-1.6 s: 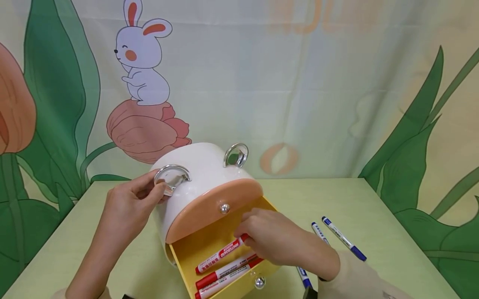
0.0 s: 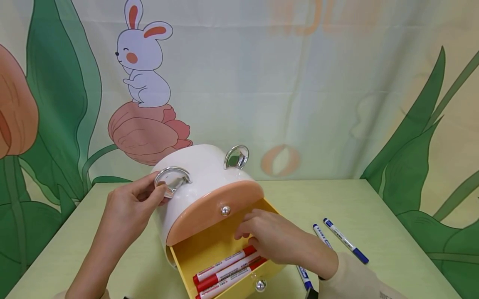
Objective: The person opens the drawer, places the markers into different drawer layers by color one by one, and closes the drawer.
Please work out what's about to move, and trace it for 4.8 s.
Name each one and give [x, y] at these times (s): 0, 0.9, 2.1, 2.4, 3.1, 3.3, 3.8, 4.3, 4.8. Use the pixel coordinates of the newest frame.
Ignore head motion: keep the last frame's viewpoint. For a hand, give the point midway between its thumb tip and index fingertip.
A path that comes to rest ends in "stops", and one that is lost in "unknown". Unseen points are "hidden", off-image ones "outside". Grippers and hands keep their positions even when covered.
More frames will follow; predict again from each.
right hand: [238, 232] [250, 224] [271, 242] [266, 251] [255, 268] [252, 269] [248, 270] [244, 265] [235, 249]

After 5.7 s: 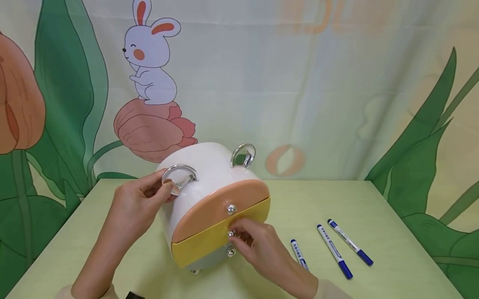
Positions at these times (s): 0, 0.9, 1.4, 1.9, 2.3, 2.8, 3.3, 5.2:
right hand: [225, 227] [225, 226] [227, 229] [225, 240] stops

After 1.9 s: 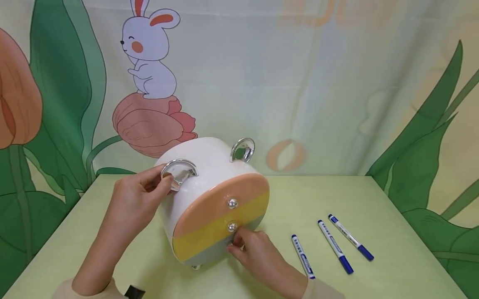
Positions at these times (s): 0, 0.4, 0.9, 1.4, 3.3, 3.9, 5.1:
grey-green drawer with silver knob: [219, 250] [219, 250] [219, 250] [219, 253] hidden hidden [245, 260]

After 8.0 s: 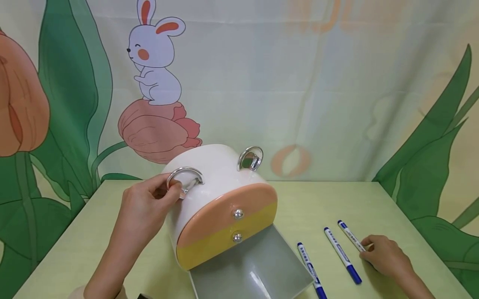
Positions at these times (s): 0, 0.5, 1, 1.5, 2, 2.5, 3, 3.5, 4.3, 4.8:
blue-capped white marker: [358, 243] [359, 243] [358, 239] [351, 236] [333, 241] [313, 249] [296, 254] [288, 257] [264, 263] [256, 268]
right hand: [342, 240] [343, 241] [343, 239] [338, 237] [323, 243] [307, 251] [292, 256] [283, 257] [260, 260] [252, 258]

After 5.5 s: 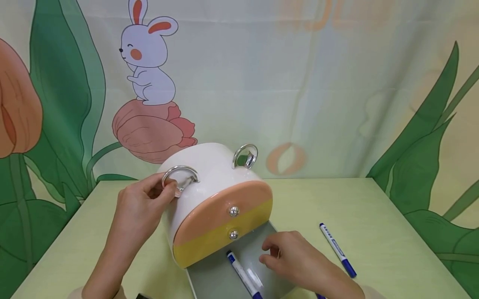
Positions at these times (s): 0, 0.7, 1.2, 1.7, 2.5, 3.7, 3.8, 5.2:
blue-capped white marker: [320, 296] [320, 296] [320, 296] [320, 296] [320, 296] [308, 268] [308, 268] [318, 252]
right hand: [253, 246] [287, 226] [301, 228] [308, 236] [305, 253] [302, 269] [303, 270] [311, 256]

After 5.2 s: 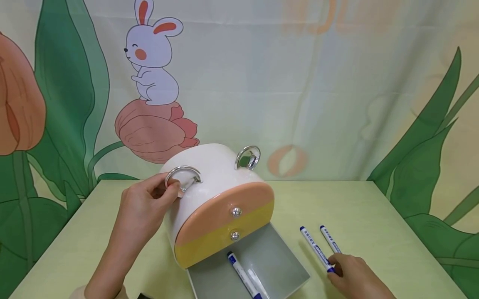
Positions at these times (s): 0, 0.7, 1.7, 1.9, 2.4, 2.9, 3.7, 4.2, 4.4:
blue-capped white marker: [320, 253] [321, 238] [292, 254] [285, 256] [273, 254] [262, 259] [247, 275] stops
right hand: [311, 257] [316, 248] [293, 261] [288, 263] [277, 258] [265, 256] [265, 244] [296, 224] [308, 221]

